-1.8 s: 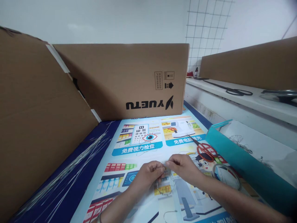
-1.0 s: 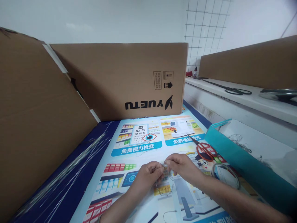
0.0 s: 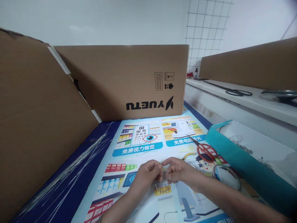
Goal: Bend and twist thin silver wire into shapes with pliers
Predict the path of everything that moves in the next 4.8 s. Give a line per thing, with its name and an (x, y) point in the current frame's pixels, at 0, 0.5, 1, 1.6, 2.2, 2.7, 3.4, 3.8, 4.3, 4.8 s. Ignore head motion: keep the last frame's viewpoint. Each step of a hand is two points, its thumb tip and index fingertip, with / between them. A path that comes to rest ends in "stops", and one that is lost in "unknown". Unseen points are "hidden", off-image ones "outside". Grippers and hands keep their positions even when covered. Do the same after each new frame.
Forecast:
bent silver wire shape: (163, 176) (163, 174) (163, 172) (162, 172) (160, 171) (160, 171) (159, 171) (157, 168) (156, 166) (155, 167)
left hand: (162, 165)/(162, 170) (162, 163)/(160, 169) (162, 163)/(160, 169) (160, 163)/(157, 168) (157, 161)/(155, 167) (158, 160)/(155, 167) (156, 159)/(153, 166) (153, 159)/(152, 164) (151, 157)/(150, 162) (150, 156)/(149, 161)
right hand: (168, 178)/(164, 166) (170, 179)/(164, 158) (171, 170)/(166, 158) (177, 161)/(175, 162) (192, 158)/(187, 158) (173, 164)/(173, 167) (173, 161)/(171, 162) (170, 164)/(170, 163) (169, 166)/(165, 162) (168, 169)/(167, 167)

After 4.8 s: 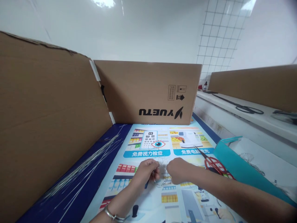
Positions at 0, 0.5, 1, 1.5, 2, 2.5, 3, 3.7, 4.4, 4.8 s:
bent silver wire shape: (163, 173) (165, 174) (164, 173) (164, 174) (164, 175) (167, 177) (167, 179) stops
left hand: (160, 162)/(158, 167) (159, 161)/(158, 166) (159, 161)/(158, 167) (160, 162)/(159, 167) (161, 164)/(159, 169) (164, 166)/(162, 173) (166, 167)/(163, 175) stops
right hand: (175, 178)/(174, 176) (181, 171)/(179, 169) (181, 169)/(181, 172) (178, 173)/(177, 173) (181, 165)/(178, 166) (178, 164)/(171, 166) (172, 168)/(167, 170) (172, 169)/(165, 171) stops

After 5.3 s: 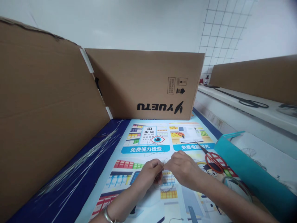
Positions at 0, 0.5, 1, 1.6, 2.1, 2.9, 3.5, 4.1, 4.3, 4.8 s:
bent silver wire shape: (167, 176) (168, 177) (167, 178) (165, 177) (165, 177) (165, 177) (166, 181) (167, 182) stops
yellow-handled pliers: (194, 174) (194, 174) (194, 174) (194, 174) (194, 174) (189, 170) (189, 169) (186, 175) stops
left hand: (164, 164)/(163, 171) (167, 166)/(165, 172) (166, 170)/(163, 173) (164, 171)/(163, 173) (164, 170)/(163, 174) (166, 172)/(163, 175) (167, 175)/(166, 179) stops
right hand: (171, 167)/(165, 169) (173, 164)/(167, 166) (173, 164)/(166, 165) (178, 158)/(174, 156) (201, 177)/(194, 169) (190, 174)/(190, 171) (190, 171)/(190, 167) (189, 176)/(191, 176) (186, 175)/(188, 175) (185, 176)/(188, 175)

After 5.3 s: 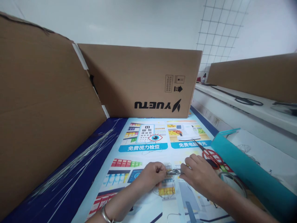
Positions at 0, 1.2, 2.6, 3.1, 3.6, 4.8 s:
bent silver wire shape: (166, 180) (165, 181) (166, 187) (169, 185) (170, 182) (170, 181)
right hand: (181, 174)/(185, 171) (187, 173)/(192, 171) (183, 178)/(187, 175) (183, 176)/(187, 173) (183, 174)/(186, 172) (182, 172)/(185, 172)

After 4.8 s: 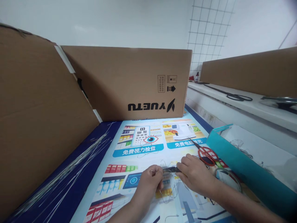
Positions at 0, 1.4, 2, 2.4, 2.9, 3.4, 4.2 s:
bent silver wire shape: (167, 183) (165, 176) (166, 176) stops
yellow-handled pliers: (178, 170) (182, 164) (178, 169) stops
right hand: (179, 172)/(181, 172) (182, 167)/(183, 165) (178, 171)/(181, 170) stops

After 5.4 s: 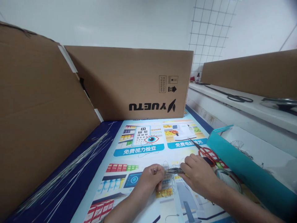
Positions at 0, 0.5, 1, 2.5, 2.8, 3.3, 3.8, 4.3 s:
yellow-handled pliers: (181, 171) (181, 173) (186, 165) hidden hidden hidden (184, 170) hidden
right hand: (181, 173)/(185, 172) (183, 175)/(186, 174) (185, 167)/(188, 165) (178, 176)/(177, 178) (177, 174)/(176, 178) (177, 172)/(178, 176) (180, 170)/(175, 163) (177, 167)/(176, 172)

